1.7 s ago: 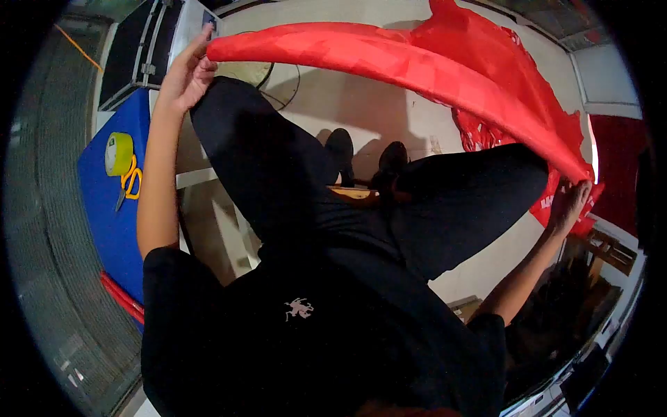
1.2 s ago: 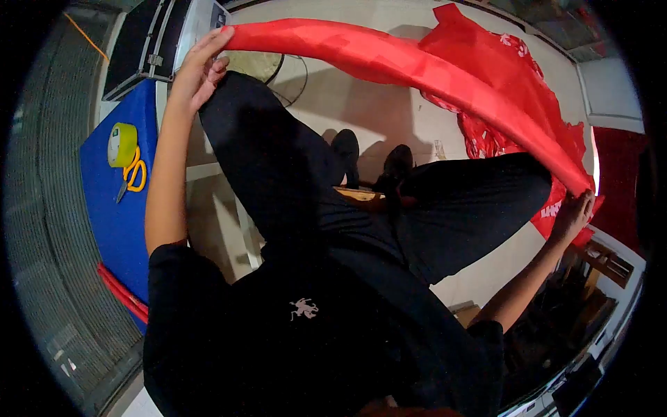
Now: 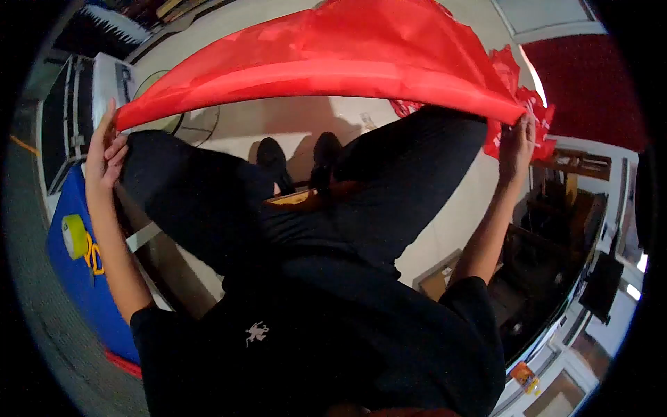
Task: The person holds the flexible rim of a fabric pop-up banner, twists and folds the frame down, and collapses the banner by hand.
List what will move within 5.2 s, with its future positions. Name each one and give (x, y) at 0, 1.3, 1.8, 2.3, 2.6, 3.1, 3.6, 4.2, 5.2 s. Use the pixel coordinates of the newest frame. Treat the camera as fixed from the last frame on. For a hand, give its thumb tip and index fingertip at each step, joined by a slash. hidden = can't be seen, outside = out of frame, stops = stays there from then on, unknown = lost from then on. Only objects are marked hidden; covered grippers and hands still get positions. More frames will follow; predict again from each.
red fabric banner with white lettering: (344, 63) (349, 64) (354, 56) (358, 51) (356, 50) (370, 54) (364, 63) (354, 68) (357, 75)
left hand: (108, 112)/(120, 108) (86, 115)/(92, 113) (94, 112)/(104, 108) (100, 113)/(110, 106) (99, 114)/(110, 106) (103, 117)/(111, 111) (107, 113)/(116, 107) unknown
right hand: (527, 116)/(521, 108) (498, 102)/(502, 103) (520, 111)/(513, 109) (493, 106)/(499, 108) (490, 101)/(499, 101) (516, 108)/(515, 100) (498, 123)/(508, 106) (490, 128)/(505, 107) (506, 116)/(504, 113)

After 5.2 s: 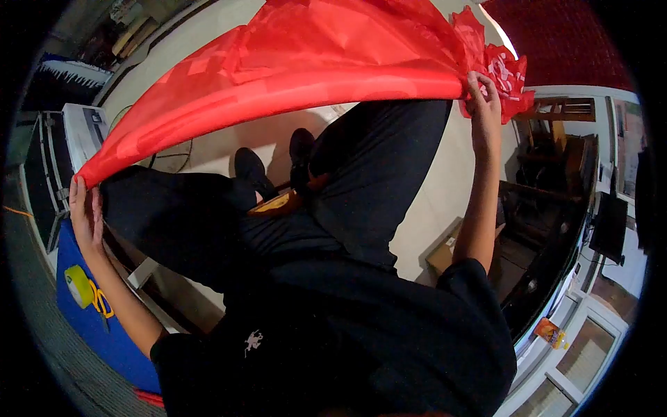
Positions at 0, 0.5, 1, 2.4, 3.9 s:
red fabric banner with white lettering: (302, 68) (253, 75) (238, 79) (271, 78) (270, 68)
left hand: (78, 179)/(78, 170) (79, 175)/(88, 168) (75, 197)/(79, 176) (98, 159)/(105, 168) (85, 162)/(93, 153)
right hand: (473, 75)/(471, 72) (485, 92)/(482, 77) (474, 104)/(467, 82) (479, 97)/(482, 78) (484, 88)/(478, 79)

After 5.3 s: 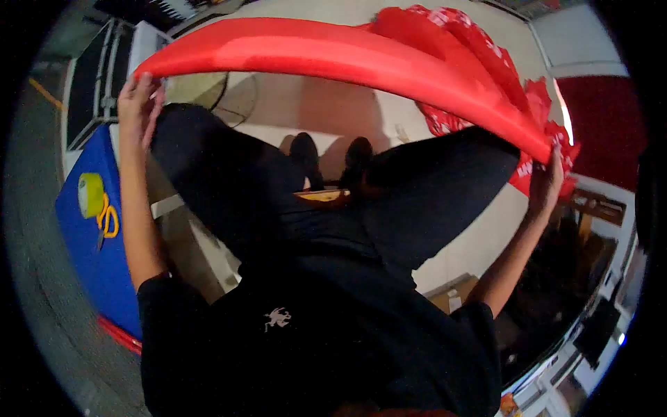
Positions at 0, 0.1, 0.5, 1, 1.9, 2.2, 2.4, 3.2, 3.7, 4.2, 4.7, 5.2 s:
red fabric banner with white lettering: (380, 60) (363, 53) (362, 64) (371, 26) outside outside hidden hidden hidden outside (412, 15) (447, 26)
left hand: (147, 71)/(153, 66) (151, 81)/(151, 66) (159, 97)/(167, 76) (143, 69)/(134, 34) unknown
right hand: (556, 152)/(553, 138) (556, 147)/(552, 135) (549, 150)/(540, 142) (592, 165)/(582, 129) unknown

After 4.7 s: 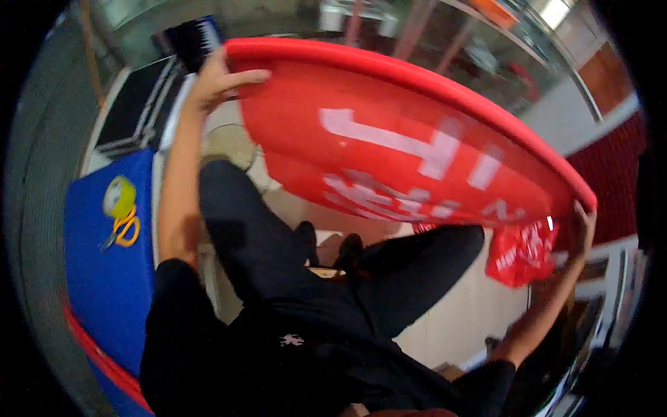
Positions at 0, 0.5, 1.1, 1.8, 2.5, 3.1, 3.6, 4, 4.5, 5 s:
red fabric banner with white lettering: (401, 141) (418, 148) (388, 135) (386, 128) (372, 134) (404, 146) (404, 147) (402, 147) (402, 147) (365, 137)
left hand: (263, 75)/(261, 50) (218, 69)/(216, 47) (216, 56)/(219, 38) (221, 47)/(221, 33) (225, 68)/(229, 48) (196, 63)/(201, 42) (190, 59)/(194, 45) (189, 71)/(193, 53) (194, 49)/(200, 41) (211, 50)/(216, 43)
right hand: (576, 201)/(578, 188) (557, 189)/(560, 171) (554, 190)/(559, 164) (561, 185)/(563, 167) (561, 188)/(561, 178) (562, 182)/(561, 169) (563, 182)/(562, 168) (560, 181)/(557, 168) (560, 180)/(555, 172) (557, 190)/(553, 182)

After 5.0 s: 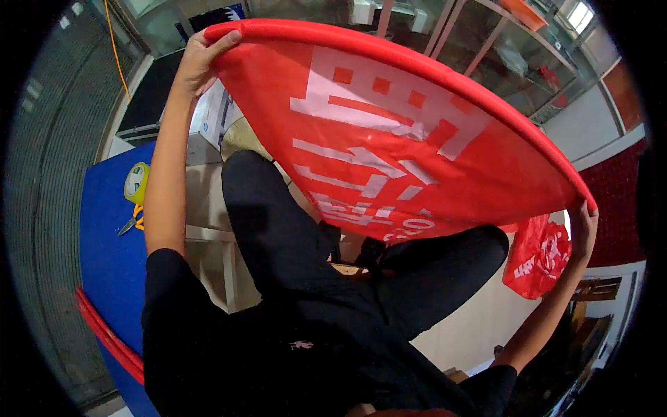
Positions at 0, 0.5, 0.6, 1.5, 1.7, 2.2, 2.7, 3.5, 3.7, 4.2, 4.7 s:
red fabric banner with white lettering: (391, 130) (373, 134) (375, 130) (383, 133) (381, 136) (381, 140) (383, 159) (399, 179) (395, 176) (383, 157) (370, 143)
left hand: (235, 37)/(241, 31) (219, 63)/(229, 48) (223, 59)/(232, 45) (222, 45)/(228, 37) (234, 54)/(240, 45) (238, 69)/(244, 58) (251, 78)/(255, 72) (226, 96)/(232, 92) (231, 95)/(234, 87) (194, 76)/(205, 74) (251, 74)/(250, 59)
right hand: (584, 202)/(580, 192) (577, 200)/(577, 188) (575, 201)/(576, 187) (579, 201)/(579, 191) (581, 190)/(574, 181) (573, 197)/(575, 186) (570, 209)/(563, 201) (554, 221)/(552, 215) (558, 223)/(554, 219) (570, 222)/(567, 212) (571, 223)/(567, 213)

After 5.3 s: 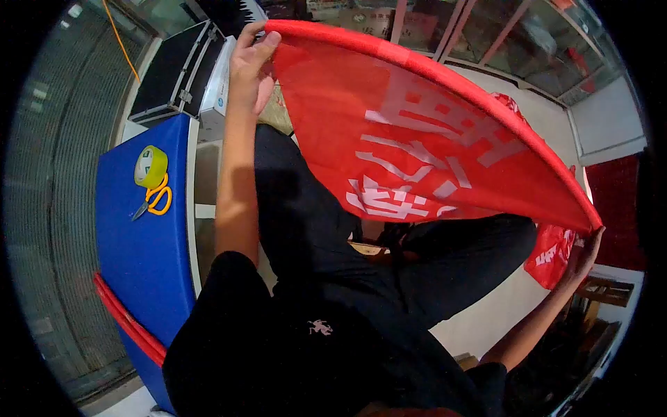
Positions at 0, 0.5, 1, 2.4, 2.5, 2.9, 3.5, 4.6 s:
red fabric banner with white lettering: (417, 127) (455, 144) (497, 152) (445, 127) (443, 128) (433, 141) (430, 137) (444, 169)
left hand: (275, 40)/(270, 26) (276, 45)/(273, 22) (249, 31)/(247, 15) (256, 38)/(243, 6) (259, 37)/(247, 7) (240, 46)/(242, 34) (269, 58)/(272, 42) (264, 82)/(262, 50)
right hand: (602, 233)/(596, 219) (594, 235)/(601, 225) (612, 221)/(613, 206) (609, 216)/(613, 208) (606, 217)/(611, 208) (597, 238)/(601, 225) (596, 234)/(599, 222) (608, 240)/(600, 224)

